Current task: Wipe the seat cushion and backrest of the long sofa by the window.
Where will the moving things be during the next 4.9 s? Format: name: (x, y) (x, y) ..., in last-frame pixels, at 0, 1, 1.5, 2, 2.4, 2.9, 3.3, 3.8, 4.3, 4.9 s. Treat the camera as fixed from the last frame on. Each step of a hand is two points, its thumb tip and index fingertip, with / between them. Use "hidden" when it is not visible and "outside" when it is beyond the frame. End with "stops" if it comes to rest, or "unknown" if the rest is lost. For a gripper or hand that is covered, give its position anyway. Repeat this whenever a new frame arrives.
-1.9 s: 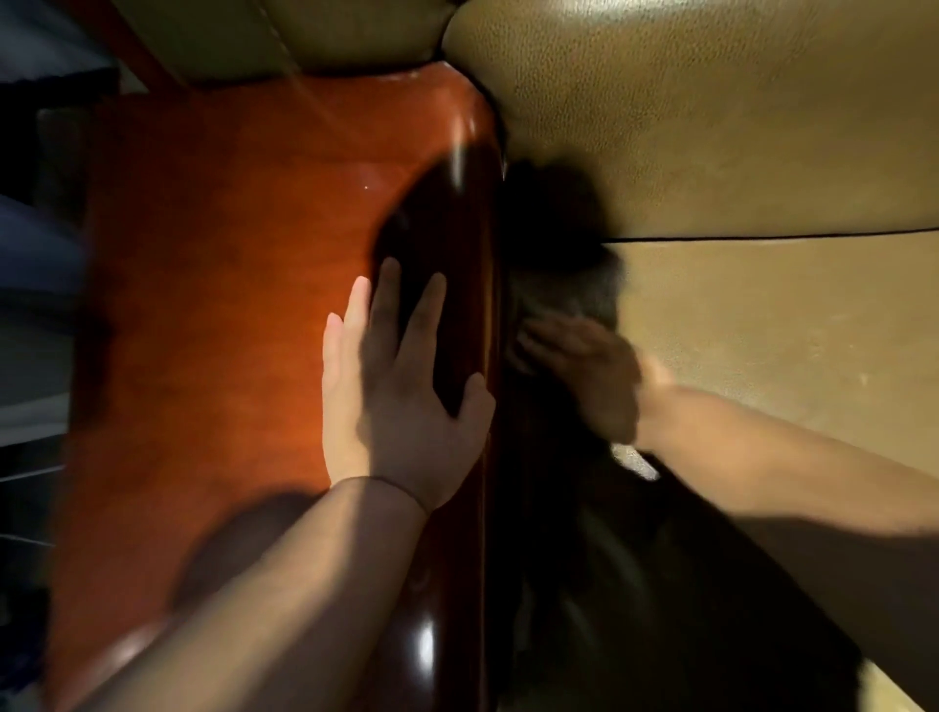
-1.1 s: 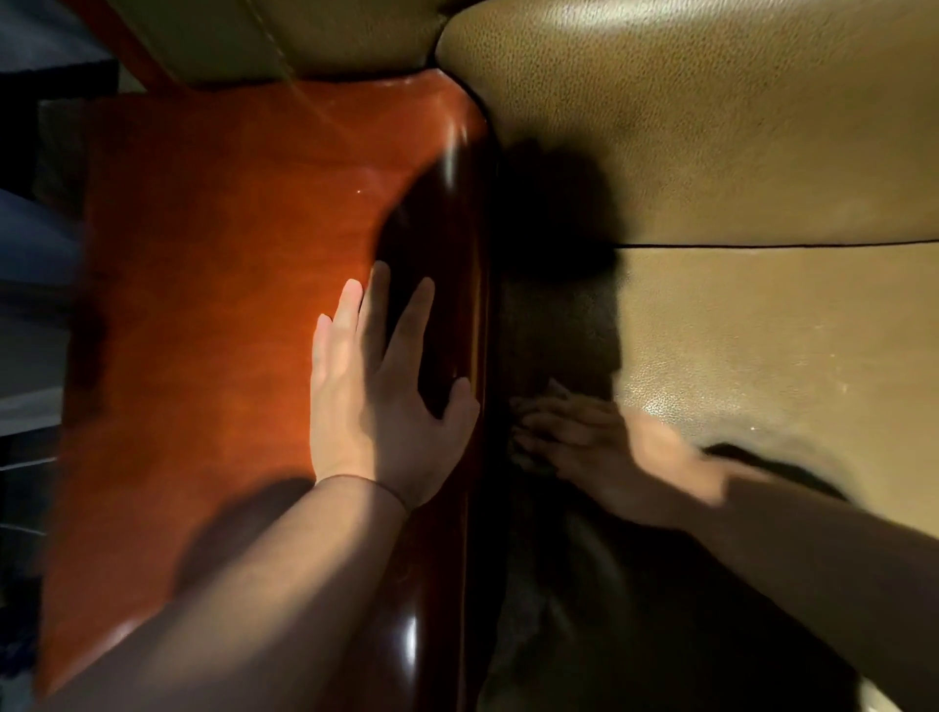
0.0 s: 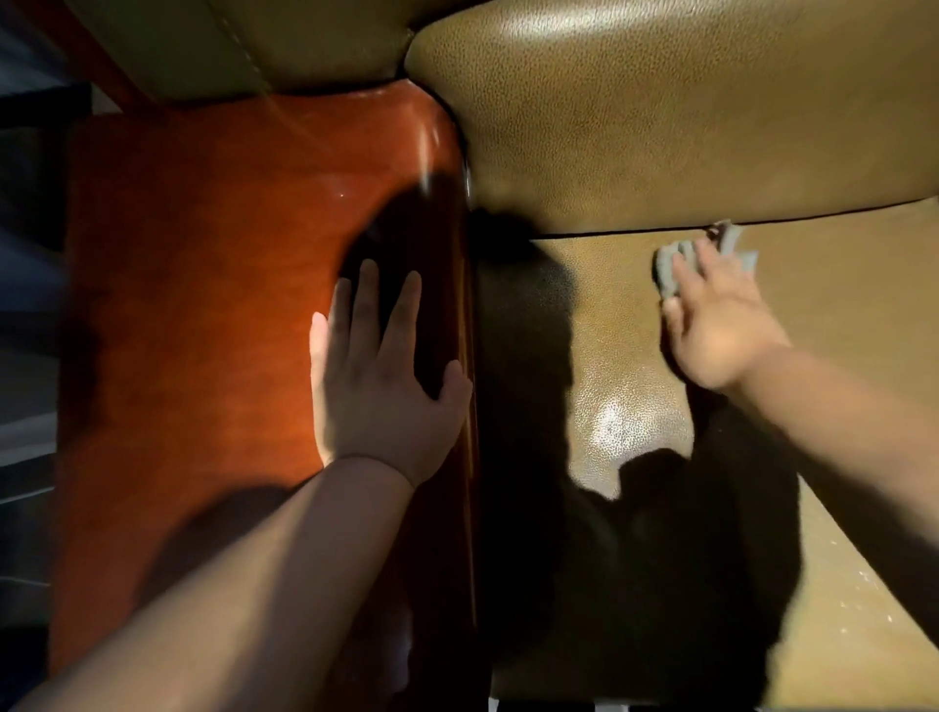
small grey cleaning cloth: (701, 261) (804, 304) (793, 312) (794, 293) (849, 270) (887, 251) (817, 344) (834, 402) (934, 406) outside
left hand: (449, 361)/(402, 274) (578, 360)/(557, 305) (665, 344)/(632, 296) (695, 333)/(668, 279) (690, 335)/(662, 283) (693, 332)/(663, 280) (691, 336)/(667, 279) (730, 390)/(726, 335) (746, 410)/(737, 338) (741, 409)/(724, 338)
right hand: (665, 295)/(677, 254) (761, 335)/(758, 300) (751, 373)/(736, 340) (781, 334)/(764, 291) (811, 310)/(817, 267) (846, 283)/(847, 266) (801, 385)/(794, 339) (823, 441)/(807, 398) (904, 432)/(915, 395) (887, 489)/(911, 449)

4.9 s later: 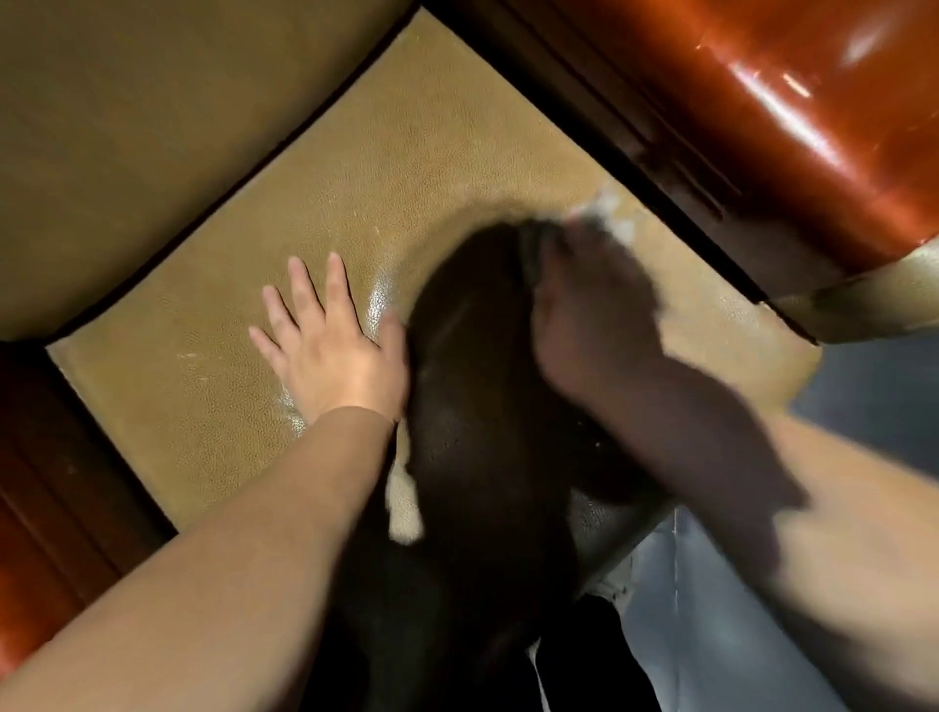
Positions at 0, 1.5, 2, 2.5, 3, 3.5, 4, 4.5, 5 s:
small grey cleaning cloth: (575, 235) (615, 410) (773, 376) (604, 311) (260, 310) (331, 592) hidden hidden hidden
left hand: (382, 314)/(328, 260) (515, 403)/(486, 324) (527, 403)/(495, 321) (270, 481)/(278, 412) outside outside unknown
right hand: (539, 286)/(538, 234) (603, 470)/(610, 396) (733, 413)/(751, 373) (568, 365)/(578, 307) (277, 364)/(257, 307) (359, 626)/(366, 622) unknown

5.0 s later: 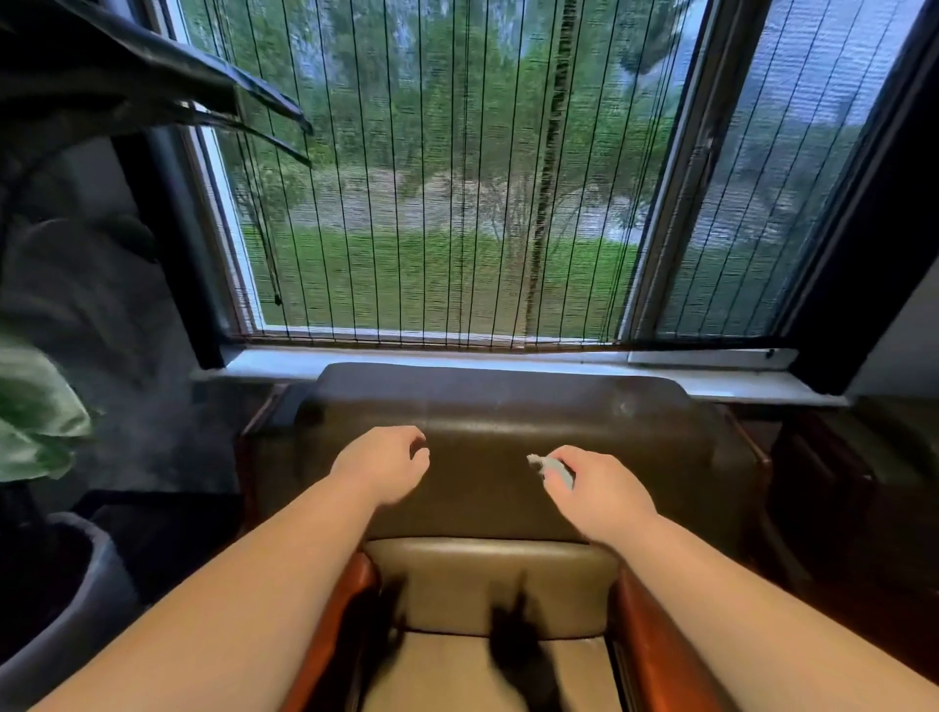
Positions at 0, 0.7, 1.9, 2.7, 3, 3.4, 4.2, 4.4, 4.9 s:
small grey cleaning cloth: (555, 468) (407, 405) (321, 375) (357, 366) (334, 391) (342, 403) (380, 402) (420, 389) (449, 365)
left hand: (424, 446)/(423, 434) (318, 387)/(317, 386) (303, 391)/(314, 389) (303, 390)/(314, 389) (303, 391)/(313, 389) (304, 389)/(314, 388) (309, 389)/(311, 380) (371, 383)/(373, 374) (388, 389)/(388, 376)
right hand: (549, 465)/(545, 467) (404, 406)/(406, 401) (314, 394)/(314, 385) (344, 374)/(349, 363) (334, 405)/(329, 394) (340, 421)/(333, 406) (372, 421)/(370, 404) (416, 403)/(414, 389) (431, 372)/(438, 373)

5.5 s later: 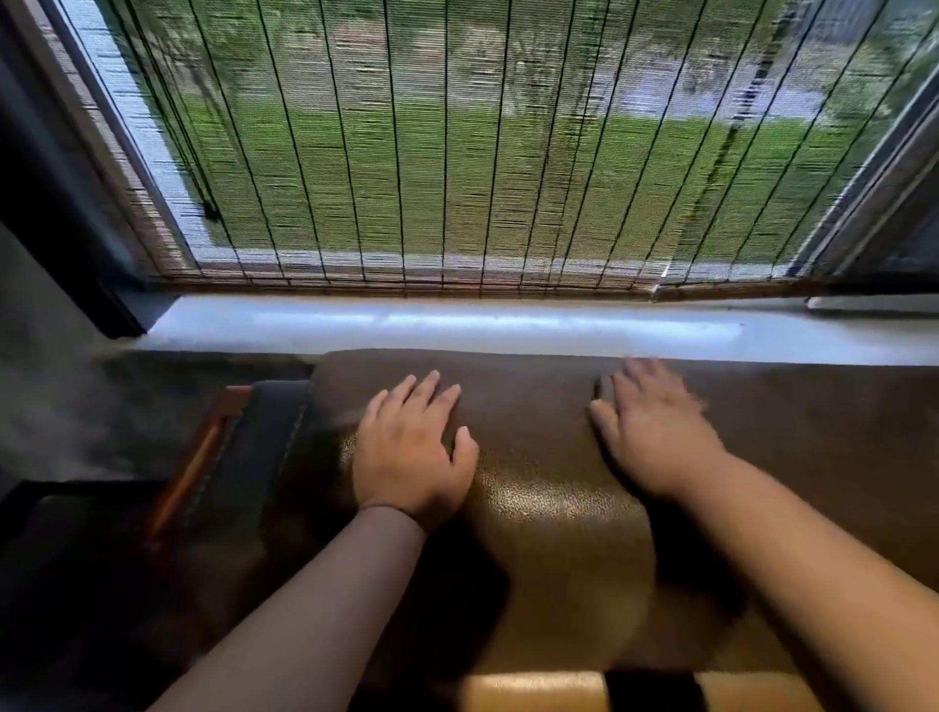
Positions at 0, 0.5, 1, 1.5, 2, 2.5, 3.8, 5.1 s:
small grey cleaning cloth: (631, 393) (636, 403) (626, 438) (696, 462) (697, 421) hidden (883, 507) outside
left hand: (464, 427)/(454, 385) (466, 430)/(455, 393) (459, 428)/(451, 396) (566, 422)/(555, 386) (618, 420)/(588, 384) (608, 432)/(579, 402) (792, 438)/(745, 387) (766, 453)/(719, 414)
right hand: (593, 392)/(614, 386) (589, 416)/(590, 385) (596, 464)/(594, 433) (660, 489)/(635, 443) (654, 447)/(633, 407) (620, 399)/(600, 371) (845, 560)/(813, 500) (908, 445)/(878, 423)

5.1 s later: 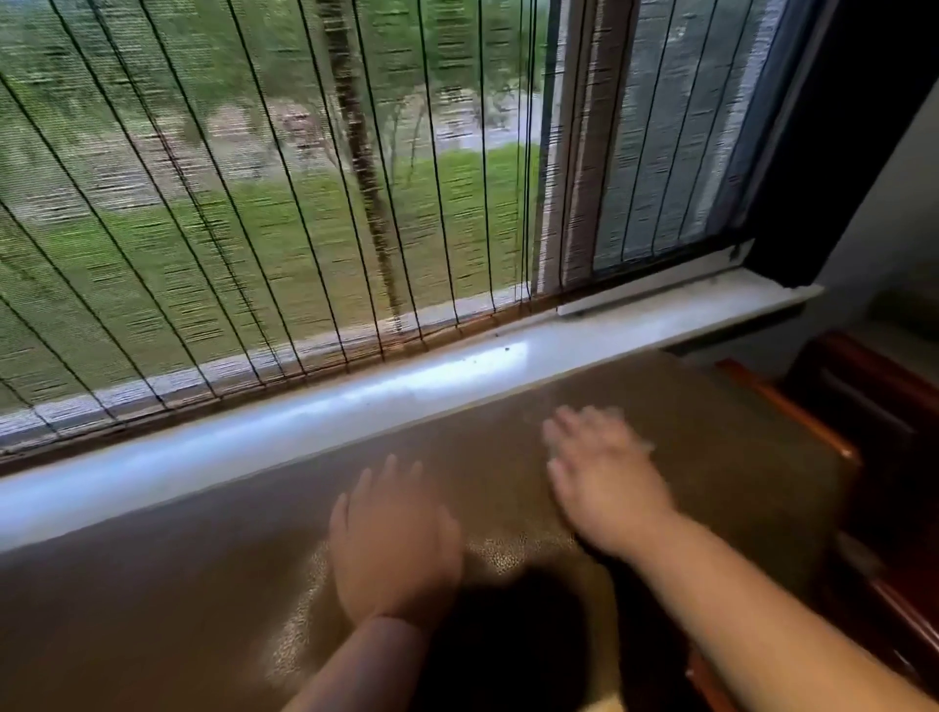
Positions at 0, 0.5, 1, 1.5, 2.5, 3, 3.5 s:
small grey cleaning cloth: (599, 435) (499, 417) (583, 441) (646, 478) (747, 502) (752, 579) (760, 618)
left hand: (441, 515)/(416, 478) (441, 514)/(415, 476) (436, 508)/(411, 470) (439, 503)/(420, 469) (607, 506)/(597, 448) (611, 512)/(602, 449) (612, 512)/(604, 448)
right hand: (555, 459)/(553, 434) (464, 447)/(453, 419) (557, 471)/(543, 440) (615, 532)/(602, 477) (746, 485)/(777, 464) (760, 583)/(759, 574) (790, 588)/(758, 604)

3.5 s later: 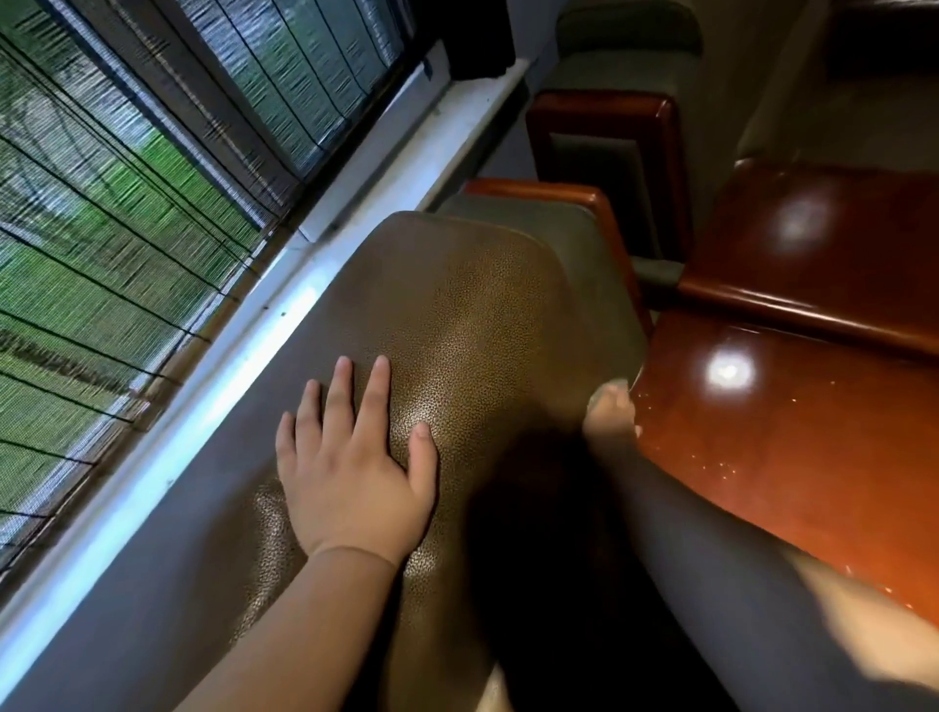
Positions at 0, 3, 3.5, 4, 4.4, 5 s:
small grey cleaning cloth: (609, 396) hidden hidden (498, 559) (461, 550) (424, 626)
left hand: (414, 425)/(372, 367) (411, 407)/(384, 353) (307, 662)/(306, 568) (299, 641)/(285, 552) (314, 628)/(263, 541) (318, 640)/(263, 553)

